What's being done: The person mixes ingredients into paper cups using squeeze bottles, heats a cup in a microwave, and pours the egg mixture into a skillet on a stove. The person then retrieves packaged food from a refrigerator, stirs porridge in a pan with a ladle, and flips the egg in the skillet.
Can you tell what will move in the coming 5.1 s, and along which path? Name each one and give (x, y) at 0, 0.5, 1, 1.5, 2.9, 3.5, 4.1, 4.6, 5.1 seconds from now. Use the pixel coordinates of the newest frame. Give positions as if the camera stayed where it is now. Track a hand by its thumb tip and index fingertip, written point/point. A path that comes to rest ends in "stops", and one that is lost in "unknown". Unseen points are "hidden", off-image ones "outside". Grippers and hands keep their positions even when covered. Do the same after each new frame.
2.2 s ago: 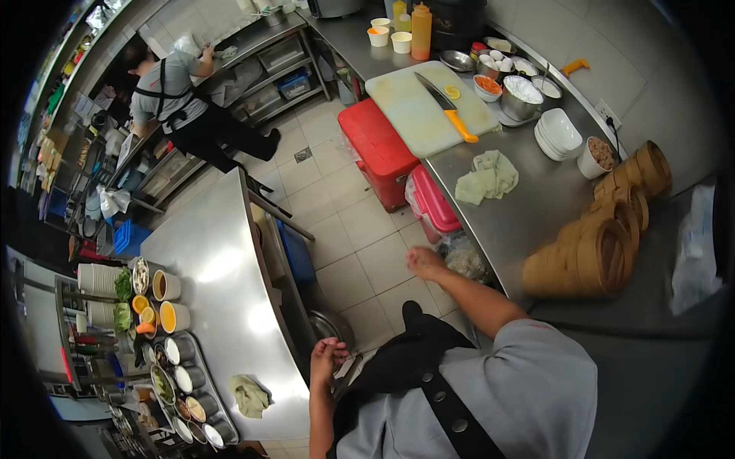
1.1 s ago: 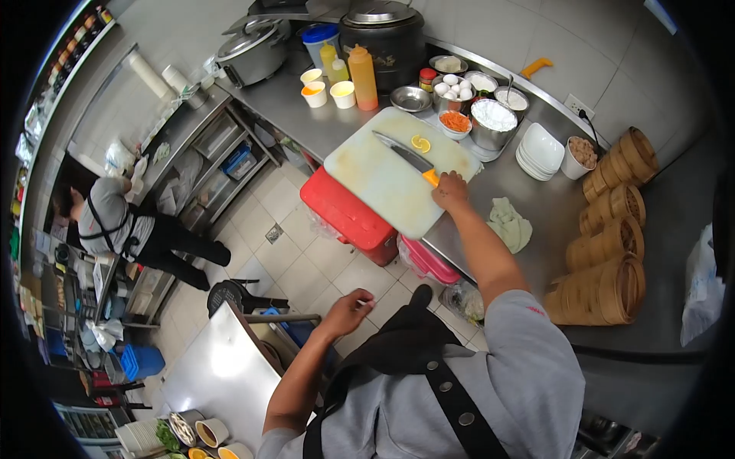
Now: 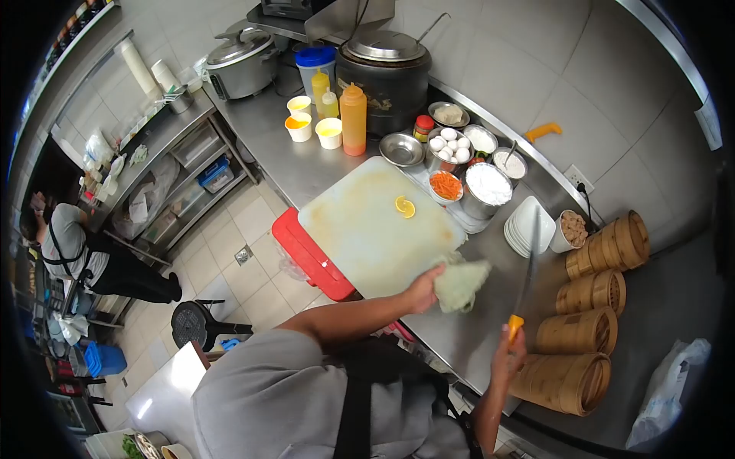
pale green cloth: (461, 283) (336, 241) (337, 194) (440, 333) (442, 297) stops
orange-handled knife: (525, 281) (351, 262) (452, 296) (426, 237) (379, 234) stops
left hand: (446, 267)/(457, 269) (322, 220)/(327, 221) (348, 208)/(343, 187) (425, 333)/(443, 323) (289, 265)/(288, 266) (339, 246)/(337, 239) (291, 287)/(288, 283) (292, 306)/(287, 301) (302, 298)/(300, 294)
right hand: (508, 327)/(512, 328) (348, 297)/(362, 287) (421, 347)/(427, 351) (426, 278)/(439, 272) (461, 143)/(472, 139) (400, 167)/(400, 168) (398, 161)/(397, 161) (394, 161)/(394, 160) (408, 122)/(411, 125)

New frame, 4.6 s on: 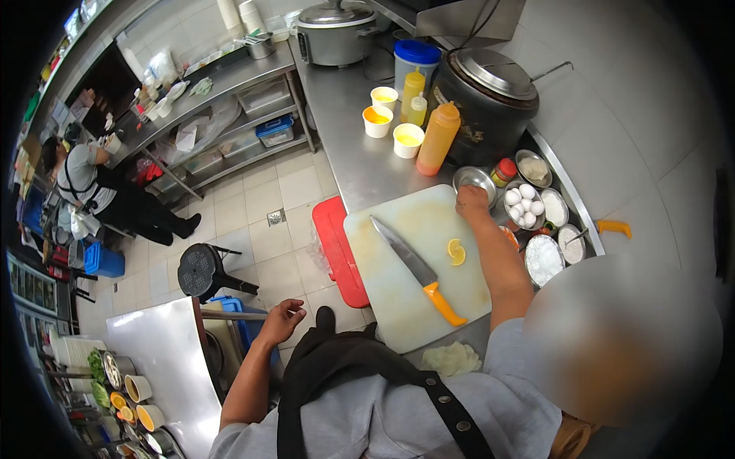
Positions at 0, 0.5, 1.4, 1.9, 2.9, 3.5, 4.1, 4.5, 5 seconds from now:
orange-handled knife: (417, 270) (417, 270) (414, 262) (420, 248) stops
white egg: hidden hidden hidden (439, 289) (455, 256) (309, 243) (236, 292) (383, 294) (476, 222)
shallow steel bowl: (473, 185) (476, 184) (348, 276) (375, 257) (375, 259) (375, 259) (375, 259) (379, 258) (475, 190)
left hand: (303, 312)/(300, 304) (317, 311)/(316, 304) (329, 270)/(338, 260) (349, 252)/(352, 247) (279, 277)/(283, 276) (196, 316)/(200, 313) (184, 313)/(190, 310) (243, 283)/(247, 281) (326, 271)/(329, 268)
right hand: (464, 200)/(464, 199) (494, 167)/(496, 170) (427, 306)/(442, 300) (448, 269)/(444, 271) (460, 254)/(453, 247) (304, 217)/(296, 228) (231, 279)/(231, 279) (377, 294)/(388, 277) (472, 216)/(478, 213)

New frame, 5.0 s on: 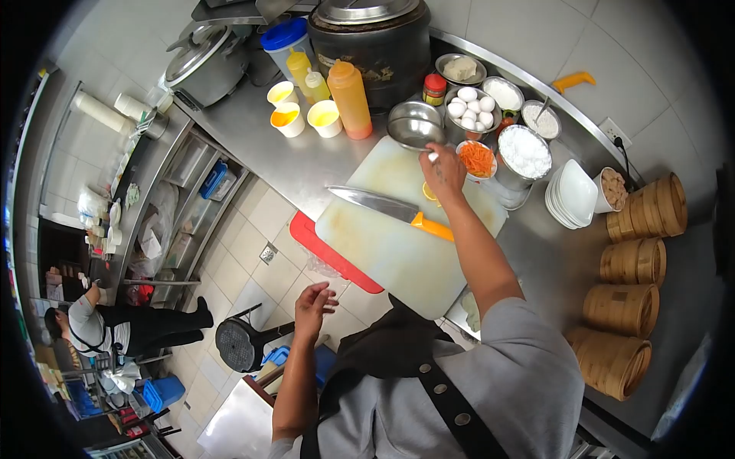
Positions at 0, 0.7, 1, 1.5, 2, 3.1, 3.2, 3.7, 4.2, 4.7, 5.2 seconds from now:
left hand: (326, 291)/(327, 285) (291, 369)/(293, 364) (303, 425)/(304, 420) outside outside outside outside (525, 458)/(526, 452) outside outside outside
right hand: (426, 154)/(430, 147) (462, 102)/(468, 91) (365, 132)/(366, 120) outside outside outside outside outside outside outside outside

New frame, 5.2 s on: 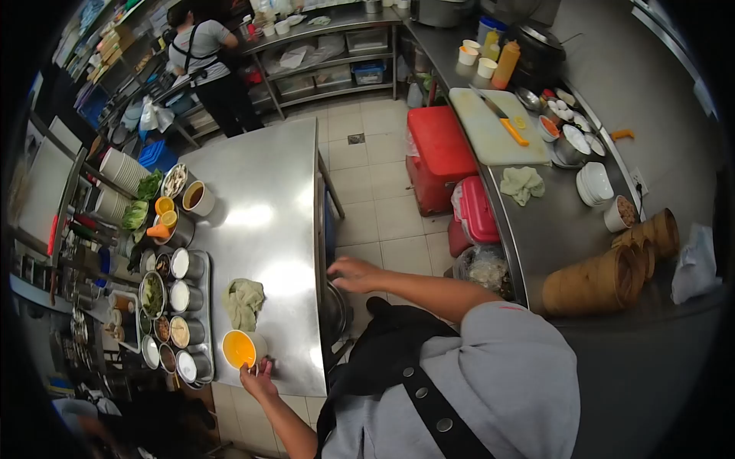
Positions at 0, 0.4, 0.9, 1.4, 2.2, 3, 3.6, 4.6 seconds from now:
wide paper cup of beaten egg: (242, 349) (244, 344) (278, 277) hidden hidden hidden hidden hidden
small paper cup of yellow sauce: (470, 47) (470, 47) (470, 47) (470, 47) (470, 47) (470, 47) (468, 46) (447, 23)
left hand: (241, 362)/(247, 360) (241, 360)/(229, 362) (325, 187)/(317, 183) (317, 124)/(314, 123) (320, 58)/(319, 60) (334, 69)/(333, 72) (383, 20)/(385, 21) (445, 22)/(455, 13)
right hand: (336, 284)/(331, 273) (395, 242)/(395, 237) (413, 186)/(410, 185) (413, 134)/(410, 136) (385, 78)/(387, 80) (412, 31)/(414, 32) (458, 39)/(461, 40) (445, 6)/(456, 6)

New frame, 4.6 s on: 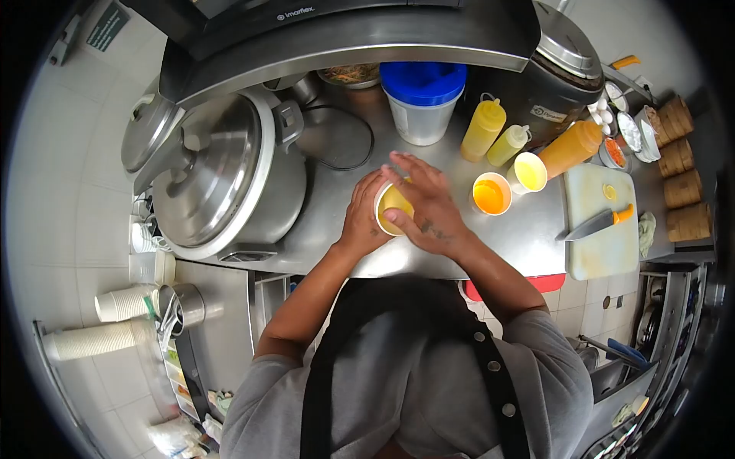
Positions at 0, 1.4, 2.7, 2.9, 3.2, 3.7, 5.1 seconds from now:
small paper cup of yellow sauce: (394, 208) (382, 190) stops
yellow squeeze bottle: (482, 130) (433, 177) (430, 215) (444, 191) (443, 173) (433, 163) (395, 211)
yellow squeeze bottle nozzle cap: (491, 111) (435, 166) (392, 205) (401, 192) (397, 184) (390, 183) (384, 173)
left hand: (405, 220)/(388, 176) (397, 199)/(396, 178) (360, 188)/(362, 184) (365, 175)/(369, 171) (357, 178)/(359, 175) (350, 184)/(352, 180) (395, 200)/(406, 160)
right hand: (390, 212)/(391, 168) (413, 199)/(461, 161) (430, 235)/(427, 194) (450, 198)/(434, 172) (428, 179)/(423, 164) (416, 175)/(413, 165) (386, 235)/(391, 191)

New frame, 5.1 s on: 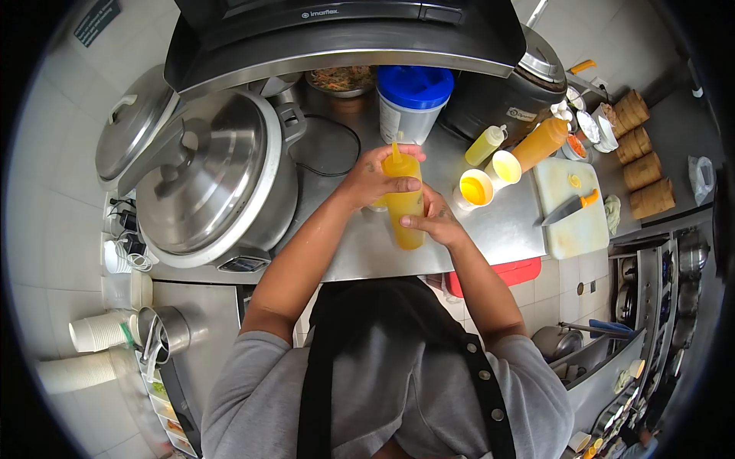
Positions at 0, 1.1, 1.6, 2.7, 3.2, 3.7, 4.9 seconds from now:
yellow squeeze bottle: (404, 202) (406, 186) (423, 190) (426, 169) (440, 180) stops
yellow squeeze bottle nozzle cap: (400, 163) (398, 150) (423, 163) (441, 158) (444, 160) (514, 210) (489, 228)
left hand: (418, 183)/(417, 152) (412, 176)/(399, 134) (385, 195)/(386, 138) (447, 171)/(426, 149) (437, 166)/(444, 156) (444, 227)/(441, 204) (80, 359)/(77, 350)
right hand: (403, 221)/(399, 183) (395, 208)/(404, 168) (407, 215)/(419, 178) (423, 185)/(445, 165) (451, 204)/(490, 162) (503, 221)/(524, 204) (467, 241)/(506, 241)

